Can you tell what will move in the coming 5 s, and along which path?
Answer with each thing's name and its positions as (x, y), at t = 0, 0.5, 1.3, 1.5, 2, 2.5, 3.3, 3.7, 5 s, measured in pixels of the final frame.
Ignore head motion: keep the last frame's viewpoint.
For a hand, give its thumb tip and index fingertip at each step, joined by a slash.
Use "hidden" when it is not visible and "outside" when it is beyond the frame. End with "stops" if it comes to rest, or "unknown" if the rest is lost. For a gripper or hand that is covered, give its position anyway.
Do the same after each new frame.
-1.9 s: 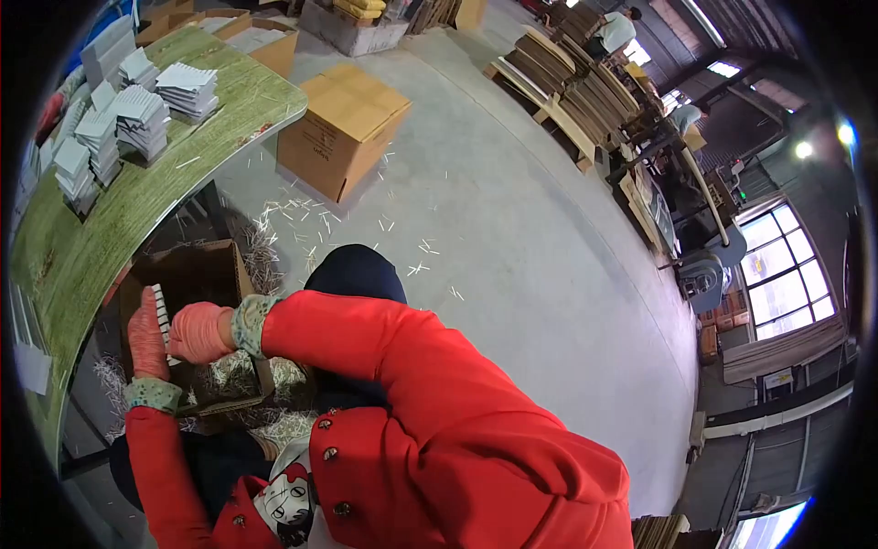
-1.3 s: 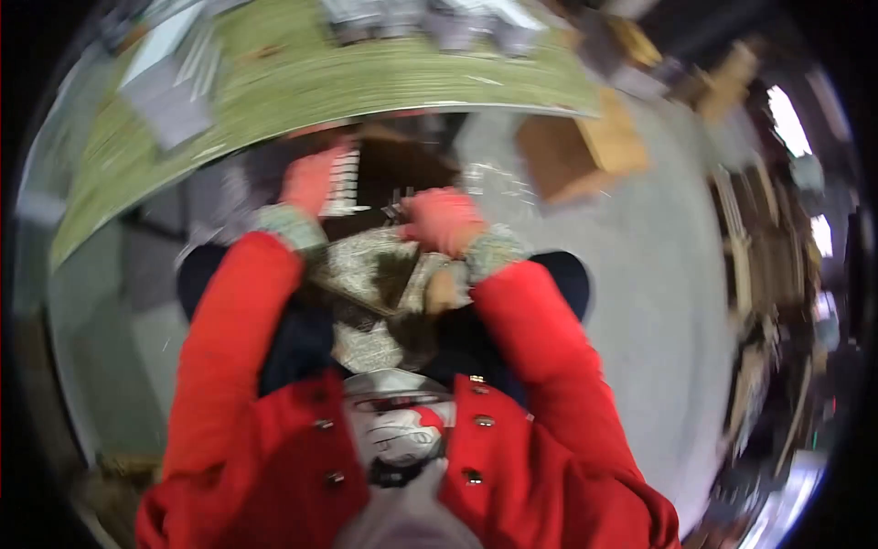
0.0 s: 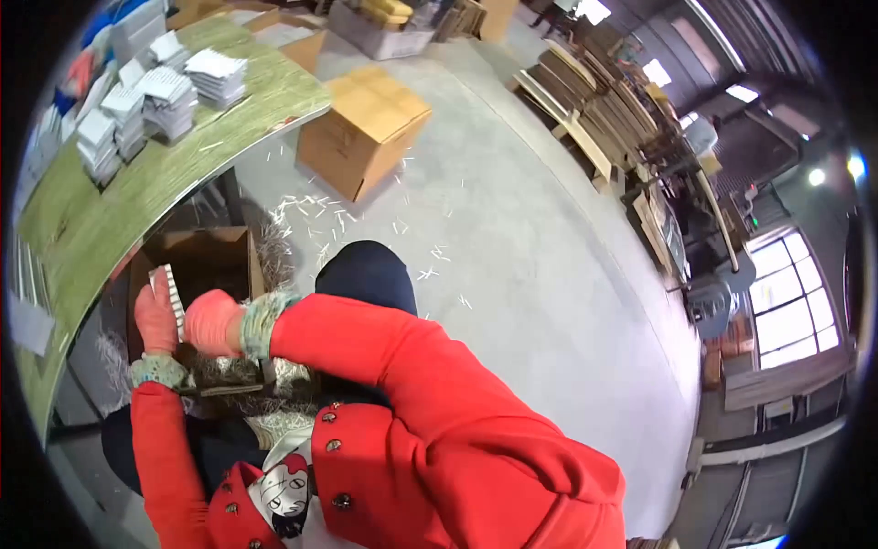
bunch of white slotted cardboard dividers: (171, 301) (171, 291) (180, 206) (184, 167) (218, 45) (234, 47) stops
left hand: (162, 270)/(168, 282) (149, 267)/(169, 273) (157, 264)/(173, 274) (168, 267)/(180, 279) (182, 271)/(191, 282) (61, 304)/(61, 297) unknown
right hand: (200, 344)/(210, 339) (189, 315)/(179, 278) (177, 179)/(168, 166) (173, 130)/(168, 132) (221, 34)/(233, 32) (201, 15)/(208, 2) unknown

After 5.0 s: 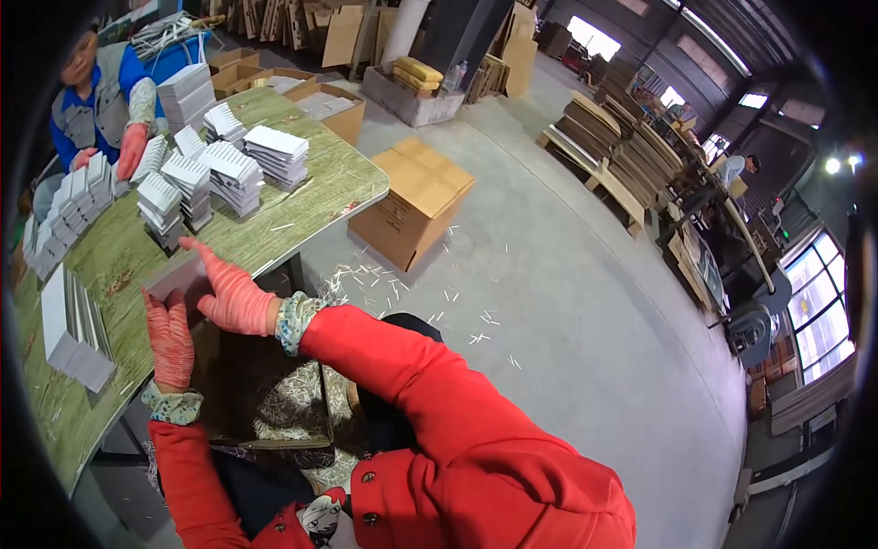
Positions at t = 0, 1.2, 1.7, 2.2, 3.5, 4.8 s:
bunch of white slotted cardboard dividers: (178, 281) (256, 292) (255, 308) (255, 322) (348, 456) (344, 490)
left hand: (174, 295)/(158, 274) (199, 295)/(197, 289) (187, 310)/(207, 289) (203, 298)/(217, 294) (308, 481)/(302, 472) (287, 486)/(286, 474)
right hand: (209, 294)/(191, 239) (203, 238)/(200, 274) (203, 294)/(206, 268) (228, 265)/(215, 284) (329, 457)/(324, 455) (345, 429)/(345, 428)

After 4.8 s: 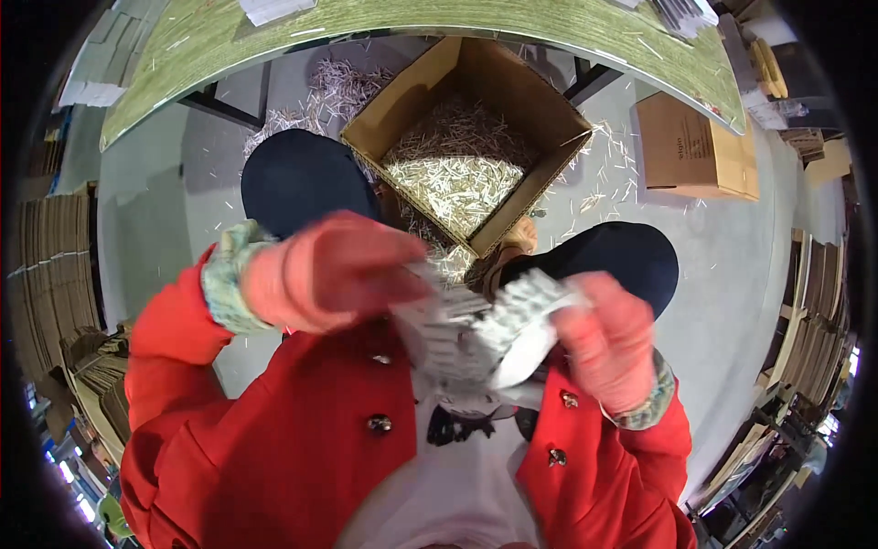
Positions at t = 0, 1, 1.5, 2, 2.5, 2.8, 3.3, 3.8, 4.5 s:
bunch of white slotted cardboard dividers: (439, 336) (516, 154) (499, 92) (484, 155) (482, 139) (488, 237) (501, 191) (495, 151) outside
bunch of white slotted cardboard dividers: (525, 323) (582, 21) (566, 10) stops
left hand: (397, 300)/(411, 281) (448, 120)/(471, 127) (442, 41)/(454, 48) (460, 102)/(465, 106) (444, 90)/(450, 98) (478, 155)/(486, 155) (468, 118)/(474, 125) (442, 80)/(467, 92) (408, 47)/(436, 58)
right hand: (563, 313)/(555, 304) (656, 6)/outside outside (500, 77)/(494, 80) (512, 46)/(504, 62) (548, 65)/(534, 71) (548, 84)/(538, 94) (547, 103)/(543, 98) unknown

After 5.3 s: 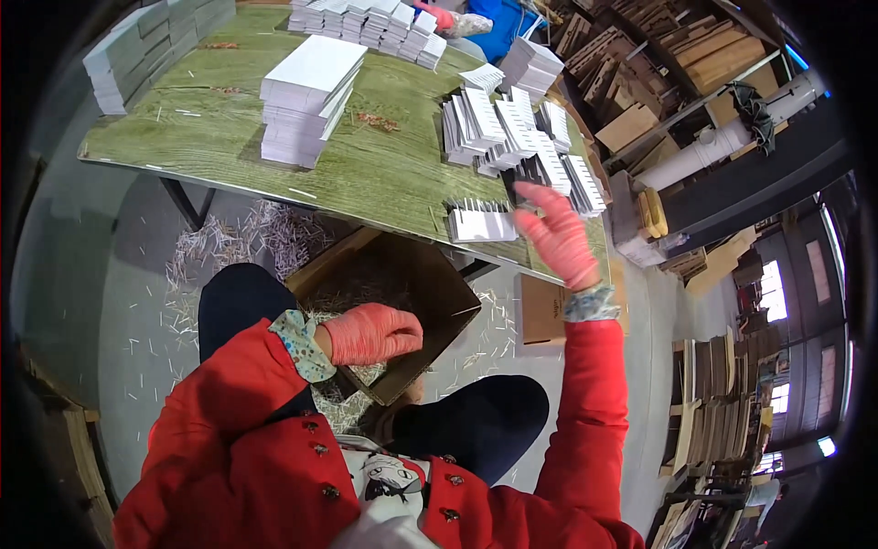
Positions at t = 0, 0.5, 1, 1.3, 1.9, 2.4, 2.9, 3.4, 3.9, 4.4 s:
bunch of white slotted cardboard dividers: (483, 225) (440, 244) (433, 207) (446, 205) (399, 267) (406, 291) (403, 291) (342, 359) (334, 390) (335, 359)
left hand: (419, 347)/(416, 343) (437, 261)/(447, 271) (442, 218)/(439, 181) (449, 215)/(461, 191) (466, 255)/(462, 258) (458, 276)/(446, 280) (434, 280)/(432, 284) (309, 372)/(333, 382) (303, 478)/(292, 461) (330, 415)/(318, 406)
right hand: (535, 205)/(534, 186) (454, 246)/(466, 222) (494, 261)/(511, 227) (517, 264)/(540, 224) (486, 295)/(490, 299) (455, 306)/(461, 309) (436, 319)/(445, 317) (315, 409)/(332, 417) (302, 488)/(323, 478) (336, 450)/(350, 440)

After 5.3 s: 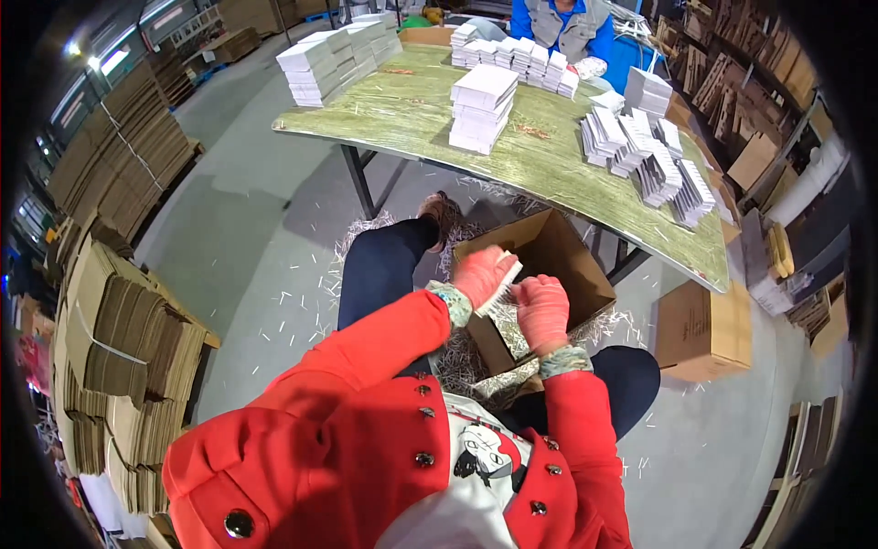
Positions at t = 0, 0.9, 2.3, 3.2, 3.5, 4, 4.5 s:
bunch of white slotted cardboard dividers: (498, 288) (518, 293) (511, 301) (523, 289) (531, 280) (519, 288) (524, 281)
left hand: (512, 256)/(499, 269) (523, 259)/(526, 277) (516, 264)/(524, 290) (524, 253)/(532, 276) (536, 256)/(526, 261) (521, 245)/(528, 267) (533, 251)/(528, 253)
right hand: (511, 287)/(519, 283) (525, 294)/(525, 302) (524, 299)/(517, 307) (520, 303)/(518, 308) (524, 304)/(528, 309) (526, 298)/(528, 302) (518, 301)/(515, 305)

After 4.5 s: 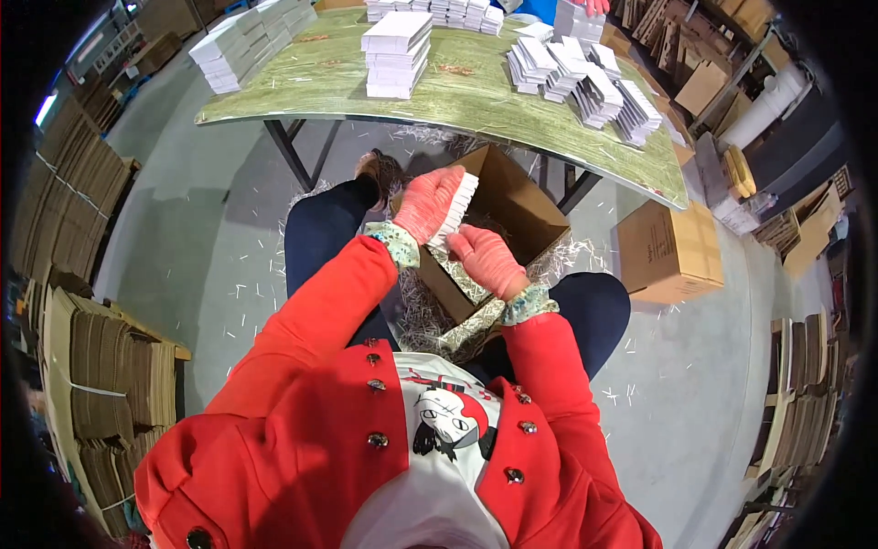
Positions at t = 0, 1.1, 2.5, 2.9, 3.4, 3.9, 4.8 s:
bunch of white slotted cardboard dividers: (454, 211) (443, 206) (456, 111) (566, 21) (550, 13) stops
left hand: (459, 180)/(457, 184) (446, 167)/(463, 183) (444, 108)/(464, 119) (457, 169)/(462, 178) (460, 169)/(462, 178) (354, 9)/(353, 8) (362, 14)/(358, 7)
right hand: (451, 234)/(451, 240) (448, 234)/(450, 244) (488, 139)/(492, 119) (620, 60)/(618, 51) (634, 67)/(636, 66) (415, 11)/(416, 7) (399, 10)/(405, 6)

